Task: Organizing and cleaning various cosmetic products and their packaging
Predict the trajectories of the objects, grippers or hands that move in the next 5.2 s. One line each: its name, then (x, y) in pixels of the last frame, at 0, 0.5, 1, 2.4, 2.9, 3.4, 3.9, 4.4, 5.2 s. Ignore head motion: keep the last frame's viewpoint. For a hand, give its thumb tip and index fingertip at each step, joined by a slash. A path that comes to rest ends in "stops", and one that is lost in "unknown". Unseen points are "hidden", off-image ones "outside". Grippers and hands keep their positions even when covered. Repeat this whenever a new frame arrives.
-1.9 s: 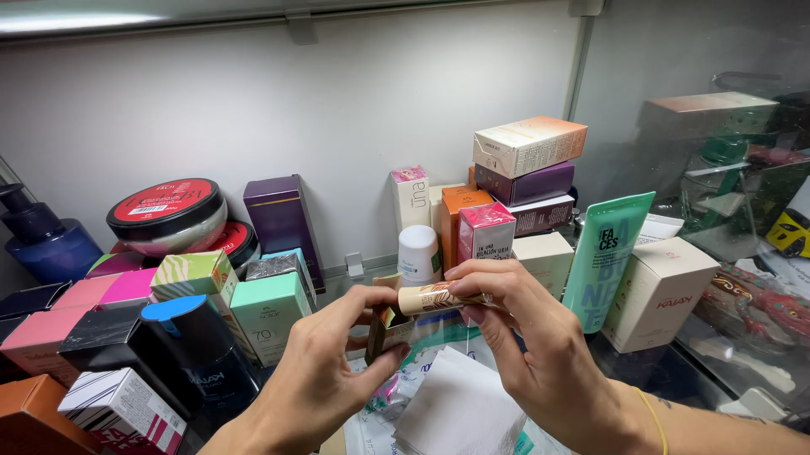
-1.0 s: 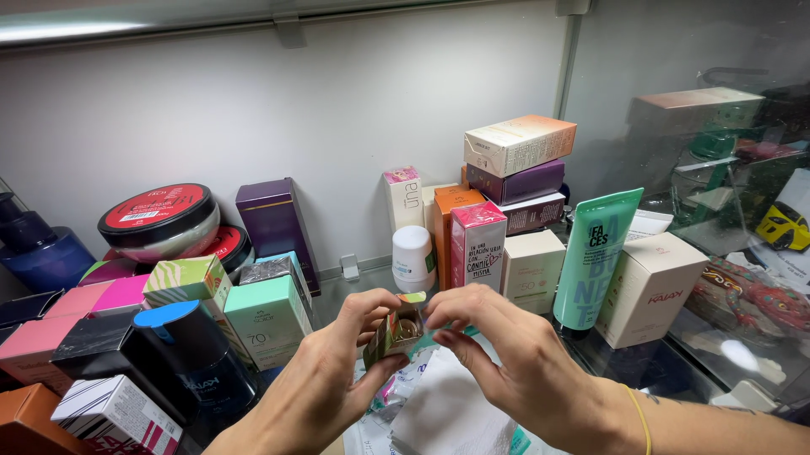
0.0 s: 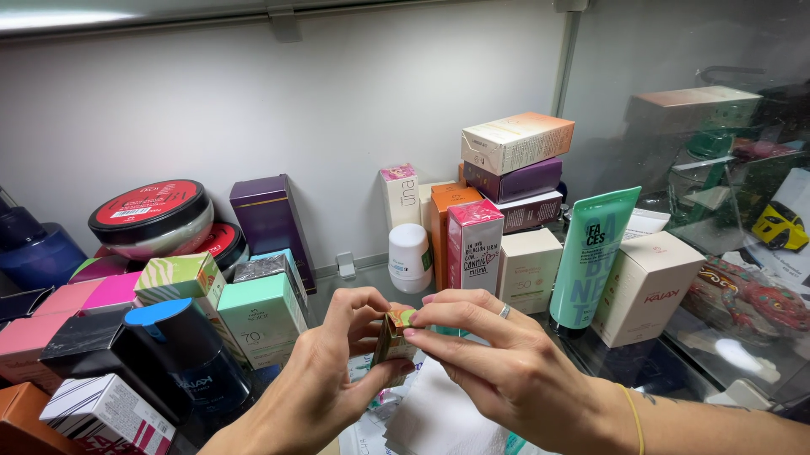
small olive-green carton: (394, 341) (382, 330) (399, 349) hidden (394, 285) (390, 290) (385, 295) (381, 300) (451, 283)
folded white wipe: (440, 412) (438, 413) (424, 301) (413, 344) (422, 306) (422, 303) (410, 326) (448, 323) (440, 406)
left hand: (409, 366)/(390, 316) (391, 333)/(384, 309) (398, 337)/(402, 295) (390, 327)/(395, 295) (379, 310)/(385, 264) (417, 370)/(403, 295) (396, 367)/(370, 268) (378, 336)/(344, 261) (431, 304)/(419, 267)
right hand: (437, 353)/(408, 333) (437, 445)/(424, 400) (468, 315)/(427, 297) (465, 388)/(408, 365) (462, 335)/(411, 314) (463, 331)/(409, 305) (439, 366)/(391, 348) (469, 355)/(433, 340) (425, 442)/(402, 449)

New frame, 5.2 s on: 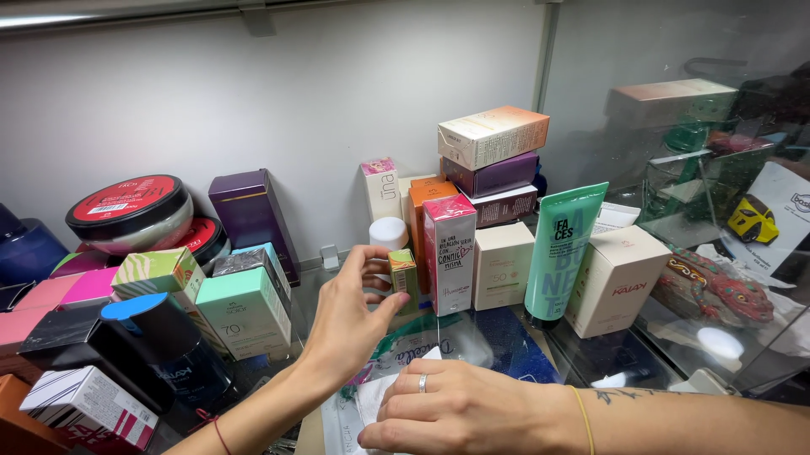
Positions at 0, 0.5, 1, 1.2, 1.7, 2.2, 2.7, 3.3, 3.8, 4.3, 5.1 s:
small olive-green carton: (405, 281) (409, 270) (403, 263) stops
folded white wipe: (392, 398) (389, 392) (388, 397) (389, 396) (404, 364) (420, 374) (447, 391) stops
mint-green and cream sunscreen carton: (244, 316) (244, 316) (244, 316) (258, 315) (346, 318) (388, 331) (399, 350) (403, 325) (405, 326) (411, 324) (410, 307)
left hand: (405, 297)/(394, 261) (410, 292)/(386, 283) (271, 317)/(246, 268) (240, 331)/(215, 298) (343, 318)/(335, 289) (376, 332)/(372, 309) (380, 329)/(379, 347) (387, 416)/(353, 361) (400, 404)/(389, 355) (393, 387)/(391, 367) (349, 317)/(344, 317)
right hand: (386, 432)/(366, 438) (385, 431)/(371, 435) (386, 435)/(375, 437) (386, 439)/(373, 438) (381, 395)/(392, 353) (398, 373)/(397, 294) (417, 370)/(388, 300) (420, 341)/(410, 273) (418, 346)/(407, 273) (439, 347)/(410, 273) (423, 322)/(428, 288)

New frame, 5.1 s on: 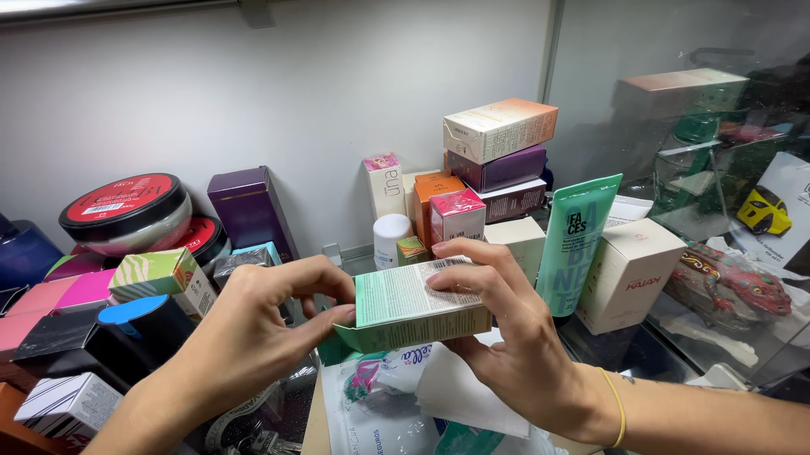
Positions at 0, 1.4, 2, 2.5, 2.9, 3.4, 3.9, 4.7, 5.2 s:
folded white wipe: (468, 394) (468, 394) (468, 394) (502, 374) (466, 414) (401, 302) (407, 316) (401, 350) (420, 314)
mint-green and cream sunscreen carton: (418, 305) (396, 320) (288, 341) stops
white sunscreen bottle with mint cap: hidden (304, 235) (312, 244) (429, 371) (395, 319) (363, 308) (373, 322) (429, 297) (413, 296)
left hand: (354, 316)/(349, 316) (298, 246)/(281, 226) (309, 249)/(317, 223) (429, 385)/(447, 338) (404, 330)/(411, 301) (387, 309)/(401, 282) (404, 332)/(391, 281) (397, 339)/(425, 304) (394, 314)/(438, 286)
right hand: (432, 320)/(437, 284) (448, 357)/(447, 306) (436, 413)/(422, 358) outside/(460, 392) outside (443, 369)/(385, 350) (478, 344)/(437, 284) (449, 391)/(386, 369) (416, 413)/(422, 296)

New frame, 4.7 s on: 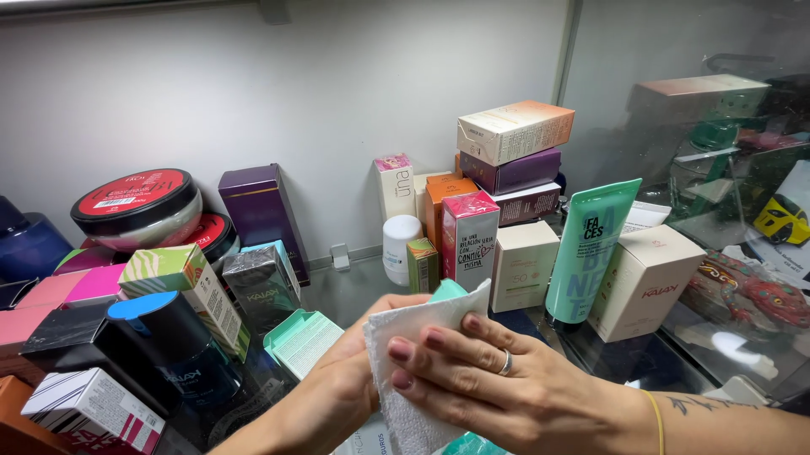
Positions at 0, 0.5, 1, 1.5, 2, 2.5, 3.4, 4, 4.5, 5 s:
folded white wipe: (424, 360) (442, 323) (431, 365) (465, 354) (464, 329) (470, 335) (473, 350) (446, 334) (396, 323) (405, 327)
white sunscreen bottle with mint cap: (443, 303) (426, 302) (408, 301) (398, 322) (444, 388) (400, 341) (377, 314) (384, 309) (379, 283) (367, 289)
left hand: (410, 346)/(438, 310) (408, 320)/(451, 292) (392, 301)/(429, 282) (399, 322)/(416, 283) (444, 404)/(463, 379) (408, 341)/(421, 307) (406, 329)/(407, 282) (341, 263)/(425, 272) (296, 254)/(423, 271) (369, 283)/(393, 260)
right hand: (464, 401)/(399, 377) (428, 422)/(437, 303) (454, 424)/(402, 409) (485, 381)/(447, 321) (483, 311)/(432, 331) (485, 328)/(434, 341) (494, 365)/(448, 320) (499, 339)/(443, 303) (430, 359)/(373, 323) (447, 342)/(385, 312)

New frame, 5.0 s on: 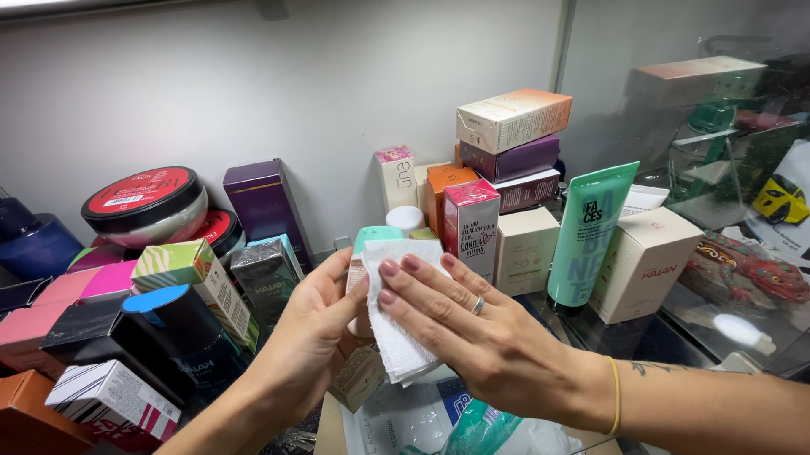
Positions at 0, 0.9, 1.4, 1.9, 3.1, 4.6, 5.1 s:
folded white wipe: (408, 310) (470, 320) (489, 388) (482, 380) (509, 339) (497, 368) (495, 361)
mint-green and cream sunscreen carton: (354, 369) (354, 369) (354, 369) (353, 351) (410, 300) (402, 305) (406, 320)
white sunscreen bottle with mint cap: (370, 278) (361, 261) (420, 301) (413, 298) (463, 251) hidden hidden
left hand: (372, 271)/(394, 249) (355, 257)/(367, 245) (382, 283)/(368, 255) (384, 409)/(340, 320) (400, 335)/(453, 334) (408, 343)/(389, 287) (418, 355)/(390, 293)
right hand: (450, 326)/(388, 299) (486, 295)/(437, 268) (432, 329)/(437, 277) (430, 321)/(437, 275) (493, 261)/(481, 193) (453, 318)/(430, 295) (459, 307)/(440, 289)

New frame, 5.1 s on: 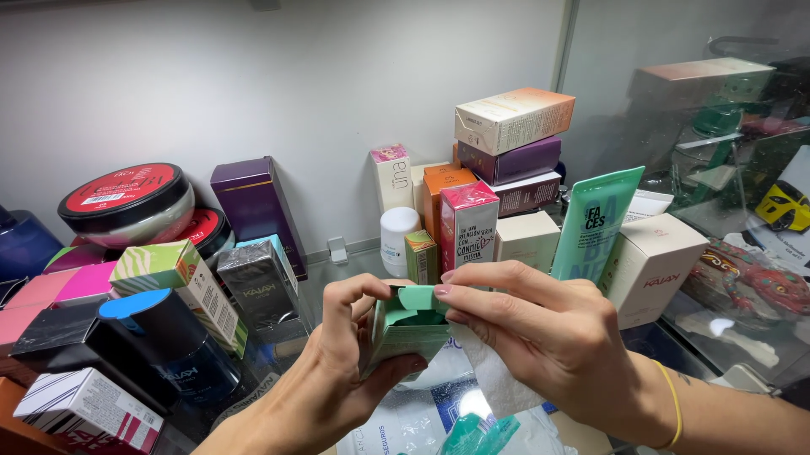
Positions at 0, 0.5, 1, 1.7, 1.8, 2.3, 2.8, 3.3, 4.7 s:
folded white wipe: (500, 373) (498, 376) (497, 376) (482, 385) (480, 383) (473, 286) (347, 334) (348, 350) (374, 291)
mint-green and cream sunscreen carton: (408, 334) (410, 338) (410, 337) (381, 345) (382, 343) (389, 322) (350, 278) (357, 268) (359, 349)
left hand: (417, 362)/(389, 298) (418, 365)/(415, 299) (414, 348)/(411, 298) (375, 300)/(373, 328) (373, 296)/(381, 304) (381, 303)/(356, 259) (323, 256)/(355, 261) (327, 257)/(371, 279) (390, 331)/(401, 307)
right hand: (461, 314)/(442, 296) (452, 318)/(442, 297) (451, 312)/(448, 297) (440, 344)/(405, 325) (439, 340)/(408, 311) (492, 291)/(473, 268) (382, 420)/(330, 407) (396, 415)/(332, 383) (415, 337)/(373, 296)

